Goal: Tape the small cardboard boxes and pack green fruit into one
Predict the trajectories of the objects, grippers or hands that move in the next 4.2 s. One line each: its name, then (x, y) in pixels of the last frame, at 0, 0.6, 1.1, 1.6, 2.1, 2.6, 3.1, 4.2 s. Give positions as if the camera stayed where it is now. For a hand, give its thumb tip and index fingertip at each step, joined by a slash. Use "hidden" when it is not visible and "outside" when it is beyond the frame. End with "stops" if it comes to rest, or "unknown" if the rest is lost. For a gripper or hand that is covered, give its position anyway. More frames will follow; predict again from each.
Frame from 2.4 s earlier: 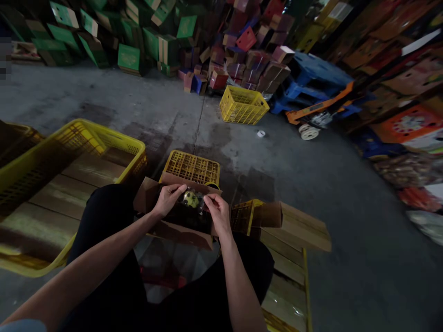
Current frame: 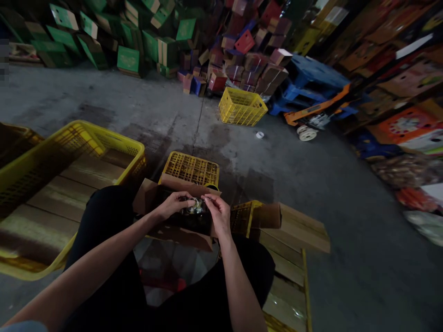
green fruit in clear plastic wrap: (196, 206) (198, 199) (193, 199) (197, 198) (195, 198) (196, 198) (192, 197) (196, 201)
left hand: (195, 202)/(194, 200) (188, 190)/(184, 194) (188, 189)/(193, 192) (192, 196)/(193, 182) (189, 192)/(189, 190) (187, 189)/(189, 189) (188, 189)/(190, 192) (191, 197)/(192, 189)

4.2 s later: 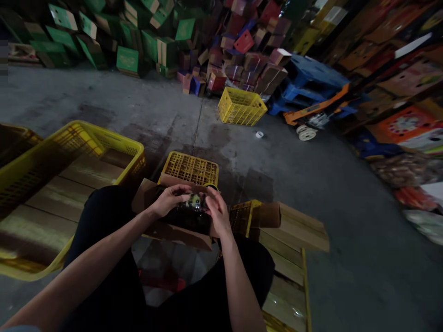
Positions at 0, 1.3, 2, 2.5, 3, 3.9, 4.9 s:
green fruit in clear plastic wrap: (195, 201) (196, 208) hidden hidden (172, 207) (193, 197) (191, 200)
left hand: (190, 197)/(191, 189) (181, 194)/(184, 193) unknown
right hand: (206, 198)/(205, 189) (200, 204)/(197, 200) (197, 209)/(194, 206) unknown

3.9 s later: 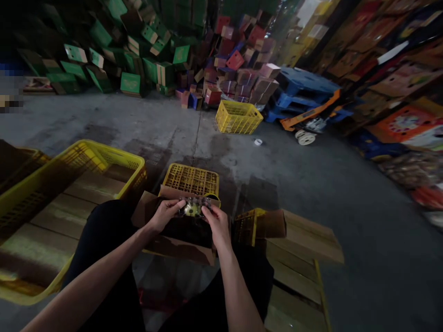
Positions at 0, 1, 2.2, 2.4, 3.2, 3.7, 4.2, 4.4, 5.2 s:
left hand: (186, 203)/(189, 206) (185, 206)/(188, 202) (185, 209)/(187, 199) (185, 207)/(186, 200) (181, 200)/(178, 204) (186, 210)/(190, 199) (187, 209)/(186, 204) (186, 209)/(188, 196) (185, 211)/(188, 197)

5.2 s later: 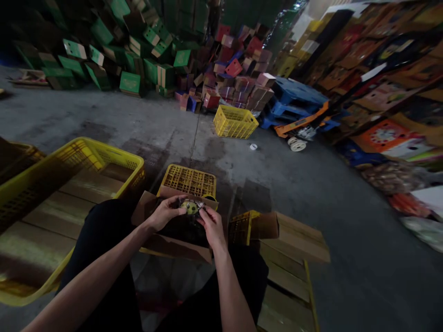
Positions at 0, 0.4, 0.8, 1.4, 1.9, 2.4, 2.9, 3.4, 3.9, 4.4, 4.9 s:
green fruit in clear plastic wrap: (192, 207) (193, 210) (185, 215) (182, 214) (188, 210) (192, 208) (194, 209) (194, 212) (190, 207) (185, 204) (192, 206)
left hand: (186, 210)/(188, 197) (180, 204)/(181, 209) (172, 232)/(172, 236) (178, 197)/(177, 208) (182, 203)/(184, 201) (181, 199)/(181, 201) (180, 201)/(179, 202) (187, 205)/(188, 203) (182, 200)/(185, 202) (181, 199)/(181, 200) (180, 197)/(188, 195)
right hand: (201, 209)/(198, 205) (204, 208)/(202, 205) (197, 214)/(194, 205) (191, 211)/(188, 207) (196, 209)/(196, 207) (203, 208)/(202, 206) (205, 207)/(205, 205) (206, 206)/(205, 205) (199, 208)/(202, 203) (197, 211)/(195, 204) (203, 209)/(201, 210)

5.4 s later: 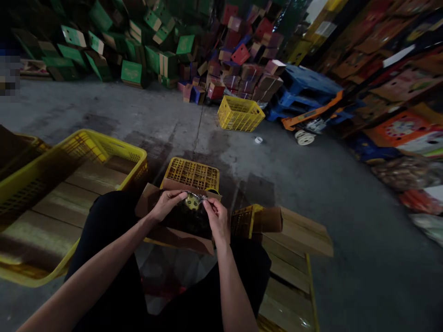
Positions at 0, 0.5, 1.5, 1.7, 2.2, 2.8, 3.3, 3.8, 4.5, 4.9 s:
left hand: (187, 194)/(190, 196) (185, 191)/(187, 195) (188, 193)/(185, 194) (190, 198)/(191, 196) (186, 192)/(190, 192) (190, 198)/(193, 196) (187, 192)/(191, 195) (187, 195)/(187, 195) (190, 204)/(187, 199) (188, 201)/(190, 191)
right hand: (206, 201)/(203, 201) (204, 201)/(202, 194) (209, 200)/(209, 198) (208, 201)/(207, 198) (200, 205)/(198, 195) (205, 201)/(202, 198) (205, 202)/(203, 199) (206, 201)/(212, 189) (198, 206)/(202, 193) (209, 202)/(213, 189)

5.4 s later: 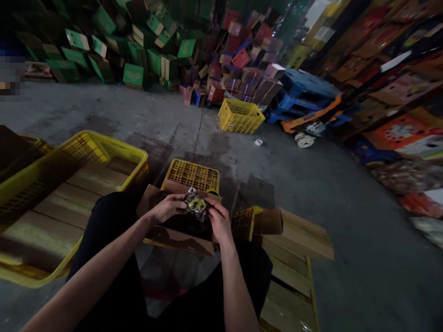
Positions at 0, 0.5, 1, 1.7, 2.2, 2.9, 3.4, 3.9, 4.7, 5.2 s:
left hand: (187, 205)/(192, 198) (187, 198)/(190, 196) (188, 198)/(192, 194) (197, 211)/(203, 204) (194, 210)/(198, 205) (187, 194)/(191, 198) (189, 198)/(189, 196) (188, 195)/(189, 196) (190, 202)/(191, 193) (191, 201)/(191, 190)
right hand: (209, 207)/(205, 199) (209, 207)/(203, 200) (201, 206)/(200, 201) (209, 203)/(206, 200) (213, 200)/(212, 197) (207, 204)/(207, 201) (203, 205)/(203, 204) (207, 204)/(205, 199) (215, 200)/(212, 196) (206, 203)/(205, 200)

